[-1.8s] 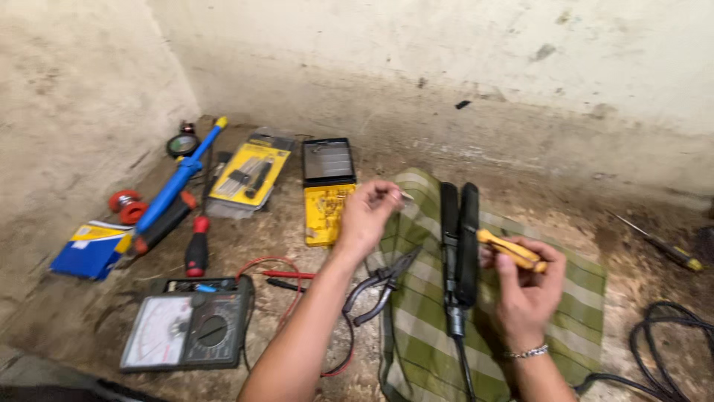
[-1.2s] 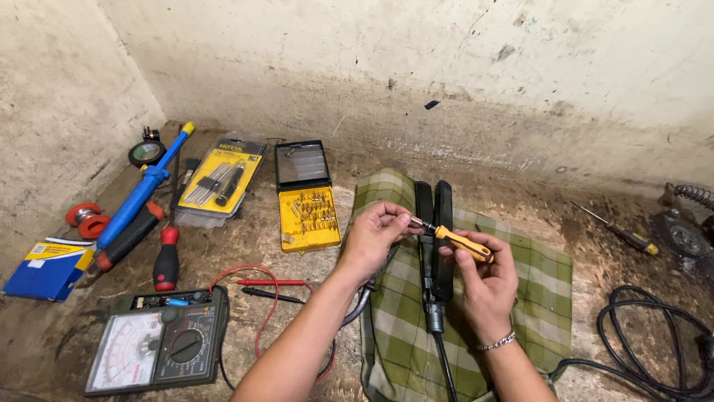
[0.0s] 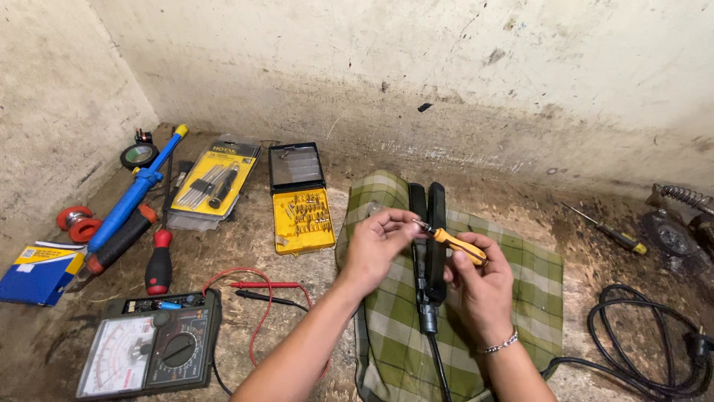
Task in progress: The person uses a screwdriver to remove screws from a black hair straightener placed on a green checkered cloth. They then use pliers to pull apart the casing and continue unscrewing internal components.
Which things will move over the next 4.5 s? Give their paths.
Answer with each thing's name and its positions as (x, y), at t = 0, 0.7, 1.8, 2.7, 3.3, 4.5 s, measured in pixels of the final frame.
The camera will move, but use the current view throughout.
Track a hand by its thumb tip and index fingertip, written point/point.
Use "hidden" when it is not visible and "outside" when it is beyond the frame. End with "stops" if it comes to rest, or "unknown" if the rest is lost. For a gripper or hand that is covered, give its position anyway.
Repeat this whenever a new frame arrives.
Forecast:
yellow-handled bit screwdriver: (457, 245) (486, 279) hidden hidden hidden hidden
small metal screwdriver bit: (419, 224) (437, 268) hidden hidden hidden hidden
left hand: (417, 230)/(419, 224) (416, 270)/(426, 243) (417, 286)/(422, 247) (420, 275)/(425, 246) (417, 309)/(434, 267) (425, 314)/(434, 258)
right hand: (455, 255)/(459, 240) (487, 287)/(491, 270) (434, 300)/(439, 300) (426, 298)/(435, 306) (437, 317)/(431, 297) (442, 309)/(430, 289)

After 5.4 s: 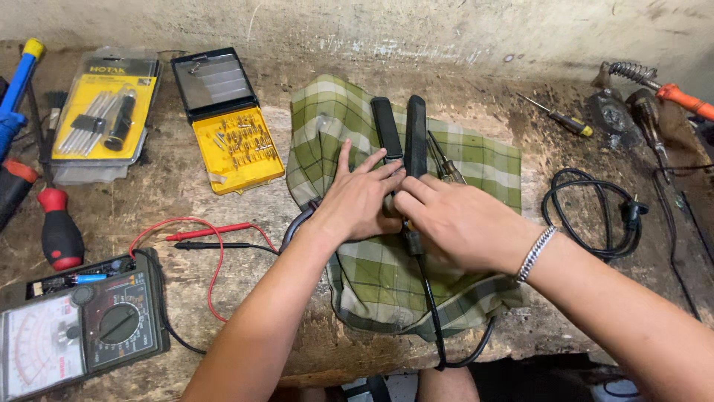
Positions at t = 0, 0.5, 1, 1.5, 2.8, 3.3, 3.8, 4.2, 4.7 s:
yellow-handled bit screwdriver: hidden hidden hidden (436, 189) (436, 176) (465, 153) (455, 142) (462, 132) (461, 132)
black hair straightener: (406, 168) (407, 160) (407, 141) (409, 151) stops
left hand: (396, 224)/(404, 177) (402, 217)/(405, 171) (408, 198)/(407, 170) (407, 193)/(412, 175) (410, 192)/(413, 177) (408, 193)/(413, 176) (409, 169)/(403, 167) (205, 118)/(184, 102) (222, 119)/(219, 111)
right hand: (424, 230)/(402, 203) (413, 206)/(399, 186) (401, 178)/(414, 162) (438, 169)/(449, 164) (430, 189)/(439, 176) (469, 144)/(465, 136) (460, 134)/(461, 131) (469, 124)/(471, 126) (468, 123)/(471, 127)

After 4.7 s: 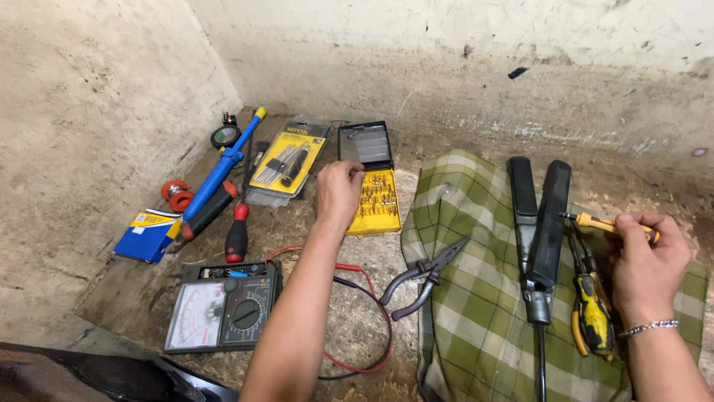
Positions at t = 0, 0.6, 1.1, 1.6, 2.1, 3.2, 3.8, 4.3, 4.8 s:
left hand: (361, 175)/(361, 169) (370, 183)/(364, 175) (358, 168)/(357, 160) (352, 204)/(352, 199) (339, 208)/(356, 193) (349, 199)/(357, 200) (362, 197)/(360, 195) (362, 199)/(358, 190) (365, 206)/(362, 206)
right hand: (624, 218)/(628, 224) (616, 219)/(618, 222) (619, 215)/(621, 219) (620, 214)/(623, 220) (617, 214)/(619, 221) (613, 214)/(616, 223) stops

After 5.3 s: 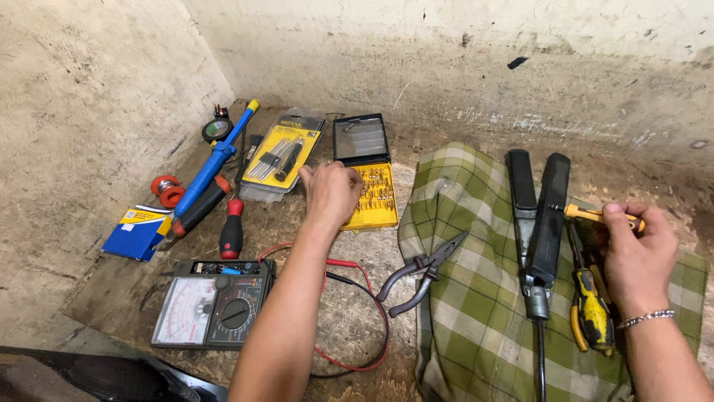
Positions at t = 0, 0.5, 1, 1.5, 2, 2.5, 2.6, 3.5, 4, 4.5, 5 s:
yellow-handled bit screwdriver: (599, 217) (531, 229) (533, 225) (527, 233) (619, 264) (616, 254) (618, 241) (711, 230) (615, 237) (621, 235) (621, 236)
small metal screwdriver bit: hidden (451, 186) (468, 201) (473, 211) hidden hidden hidden (556, 237) (547, 220) (550, 217) (551, 223)
left hand: (364, 188)/(361, 187) (441, 180)/(440, 182) (452, 196)/(453, 194) (465, 209)/(466, 206) (528, 302)/(532, 246) (530, 297)/(536, 257) (562, 298)/(564, 276) (558, 241)/(566, 233) (539, 221)/(542, 205) (545, 215)/(549, 205) (544, 223)/(547, 212)
right hand: (610, 206)/(612, 213) (541, 240)/(542, 221) (538, 235)/(546, 216) (529, 242)/(537, 224) (613, 257)/(613, 251) (608, 252)/(616, 250) (621, 238)/(629, 236) (710, 229)/outside (618, 239)/(632, 224) (625, 238)/(638, 225) (627, 237)/(637, 221)

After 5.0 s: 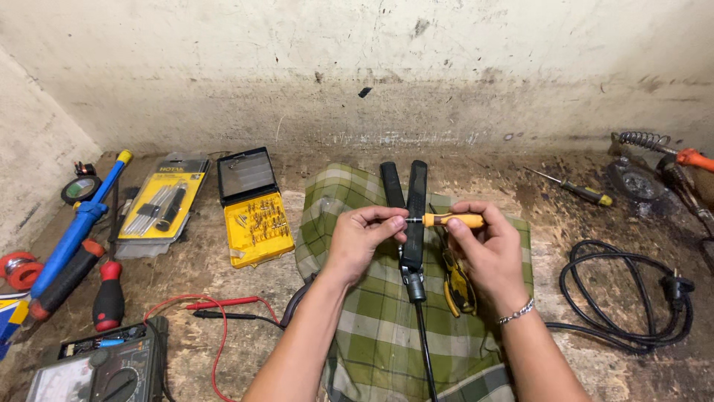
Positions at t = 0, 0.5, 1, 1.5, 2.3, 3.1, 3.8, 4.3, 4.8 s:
yellow-handled bit screwdriver: (451, 220) (454, 221) (463, 253) (451, 262) (433, 266) (434, 261) hidden hidden (428, 256)
small metal screwdriver bit: (407, 220) (407, 213) (431, 265) hidden hidden hidden hidden hidden hidden
left hand: (402, 221)/(403, 211) (401, 212)/(411, 203) (425, 274)/(424, 272) (411, 261)/(426, 250) (428, 295)/(407, 225) stops
right hand: (453, 220)/(458, 206) (452, 223)/(455, 213) (459, 258)/(458, 246) (444, 265)/(448, 260) (431, 249)/(448, 261) (425, 239)/(435, 229) (426, 262)/(421, 236) (422, 262)/(416, 241) (428, 264)/(421, 236)

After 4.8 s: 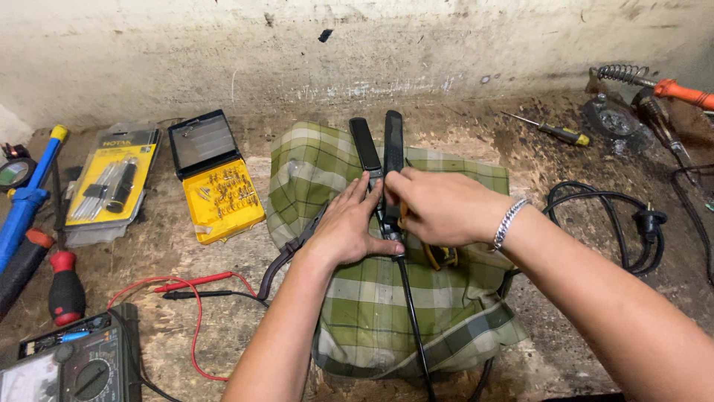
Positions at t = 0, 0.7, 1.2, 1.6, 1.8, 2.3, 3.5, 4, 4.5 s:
yellow-handled bit screwdriver: (403, 212) (405, 222) (409, 217) (416, 204) (424, 205) (435, 204) (430, 230) (441, 191) (423, 196)
small metal screwdriver bit: hidden hidden hidden hidden hidden (403, 227) hidden (397, 188) (396, 188)
left hand: (402, 255)/(379, 183) (403, 254)/(378, 183) (404, 253)/(378, 183) (403, 254)/(379, 182) (402, 253)/(378, 181) (404, 256)/(379, 183) (387, 228)/(370, 168) (386, 192)/(392, 187) (382, 187)/(390, 183)
right hand: (403, 221)/(395, 192) (399, 197)/(406, 192) (402, 197)/(417, 191) (411, 212)/(415, 192) (415, 203)/(422, 196) (434, 208)/(431, 191) (432, 239)/(415, 227) (417, 193)/(418, 187) (415, 202)/(408, 188)

